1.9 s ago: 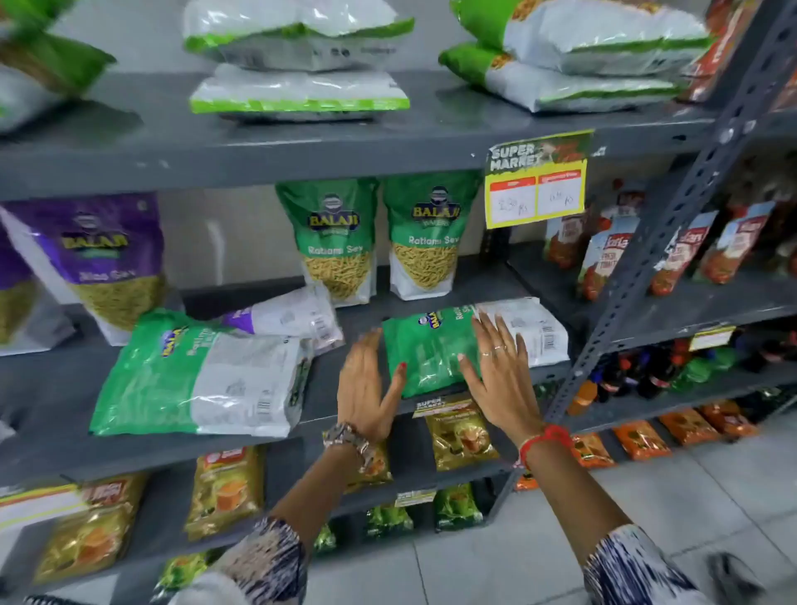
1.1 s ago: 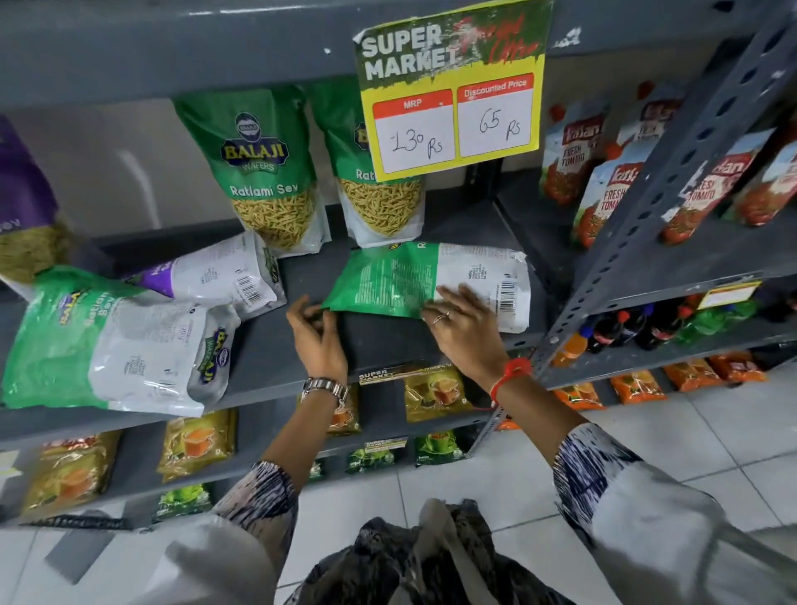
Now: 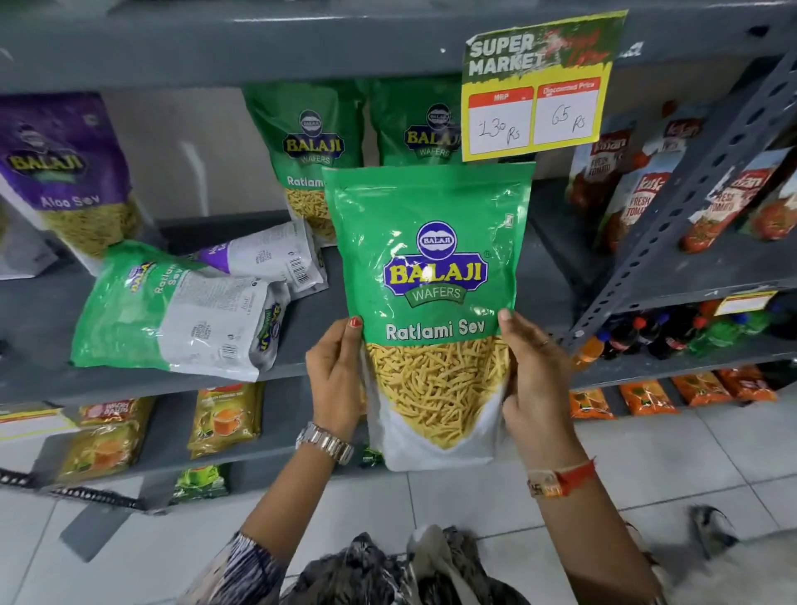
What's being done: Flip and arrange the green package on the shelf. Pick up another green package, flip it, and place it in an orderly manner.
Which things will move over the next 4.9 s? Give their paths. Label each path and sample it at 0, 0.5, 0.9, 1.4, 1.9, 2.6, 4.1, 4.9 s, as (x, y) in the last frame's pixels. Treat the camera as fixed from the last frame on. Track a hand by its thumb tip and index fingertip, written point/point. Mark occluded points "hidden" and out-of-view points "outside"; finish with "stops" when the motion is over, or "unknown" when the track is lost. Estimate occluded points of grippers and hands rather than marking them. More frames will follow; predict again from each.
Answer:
green Ratlami Sev pouch: (433, 306) (434, 284) (477, 228) (489, 223) (483, 228) stops
green Ratlami Sev pouch: (178, 316) (178, 316) (178, 316) (178, 316) (178, 316) (179, 314) (199, 334) (305, 262)
left hand: (356, 322)/(369, 347) (360, 297)/(371, 318) (410, 241)/(414, 239) (425, 241)/(428, 236) (295, 311)/(305, 301) (37, 387)/(53, 381) (140, 338)/(132, 346) (257, 281)/(265, 276)
right hand: (494, 316)/(496, 311) (490, 299)/(493, 293) (525, 240)/(522, 230) (533, 234)/(532, 223) (398, 347)/(400, 338) (186, 367)/(157, 349) (256, 355)/(256, 337) (366, 267)/(349, 263)

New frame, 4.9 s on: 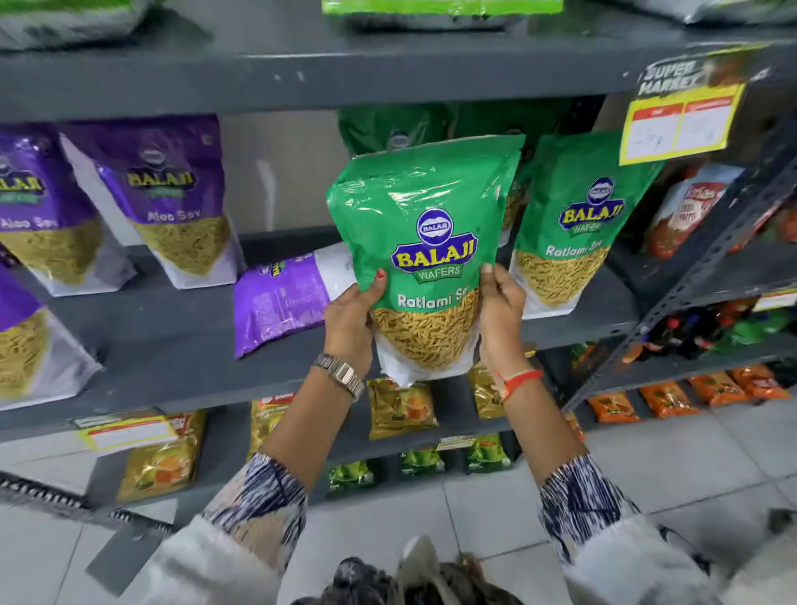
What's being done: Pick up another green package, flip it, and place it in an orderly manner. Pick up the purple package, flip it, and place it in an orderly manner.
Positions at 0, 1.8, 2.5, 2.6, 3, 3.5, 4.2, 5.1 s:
green Ratlami Sev pouch: (427, 262) (472, 244) stops
purple Aloo Sev pouch: (296, 297) (336, 299) (315, 331) (309, 329) (282, 306) (305, 342) (238, 300) (182, 273)
left hand: (391, 279)/(391, 276) (296, 250)/(299, 251) (246, 323)/(277, 296) (232, 332)/(263, 294) (229, 337)/(229, 324) (199, 342)/(206, 332) (125, 299)/(127, 294) (115, 311)/(127, 309)
right hand: (481, 266)/(465, 263) (335, 317)/(329, 320) (357, 326)/(348, 320) (358, 318)/(346, 314) (329, 280)/(330, 264) (359, 330)/(352, 325) (288, 301)/(283, 300) (209, 287)/(205, 289)

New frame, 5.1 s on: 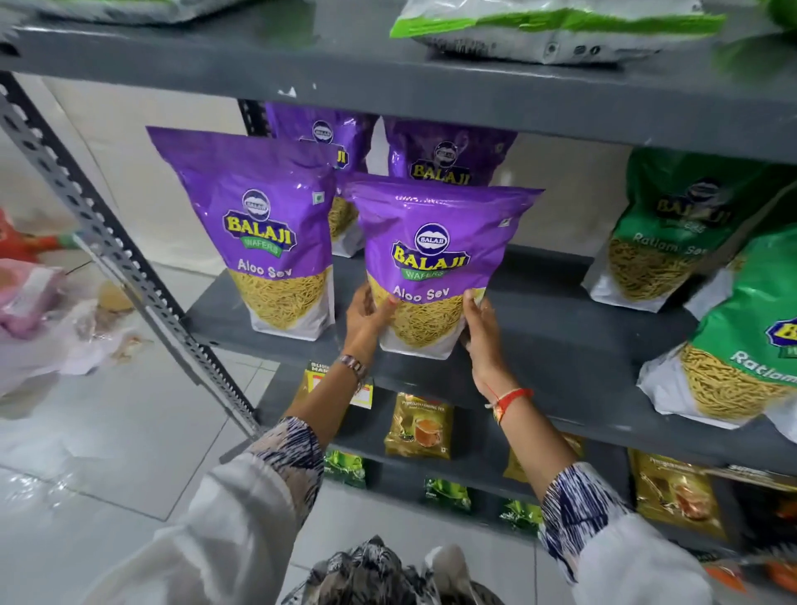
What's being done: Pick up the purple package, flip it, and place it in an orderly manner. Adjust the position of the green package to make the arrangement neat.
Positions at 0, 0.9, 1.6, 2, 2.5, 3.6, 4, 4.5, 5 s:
green Ratlami Sev pouch: (747, 343) (747, 343) (747, 343) (747, 343) (747, 343) (768, 328) (736, 315) (747, 317) (747, 317)
purple Aloo Sev pouch: (430, 266) (407, 262) (411, 272) stops
left hand: (404, 293)/(378, 285) (362, 306)/(353, 298) (225, 259)/(253, 257) (222, 267)/(251, 262) (241, 331)/(252, 332) (789, 340)/(691, 307) (689, 306)/(653, 302) outside outside
right hand: (462, 291)/(452, 289) (436, 305)/(454, 297) (285, 307)/(332, 290) (284, 313)/(327, 294) (371, 360)/(384, 342) (787, 380)/(788, 357) (764, 372)/(768, 350) outside outside

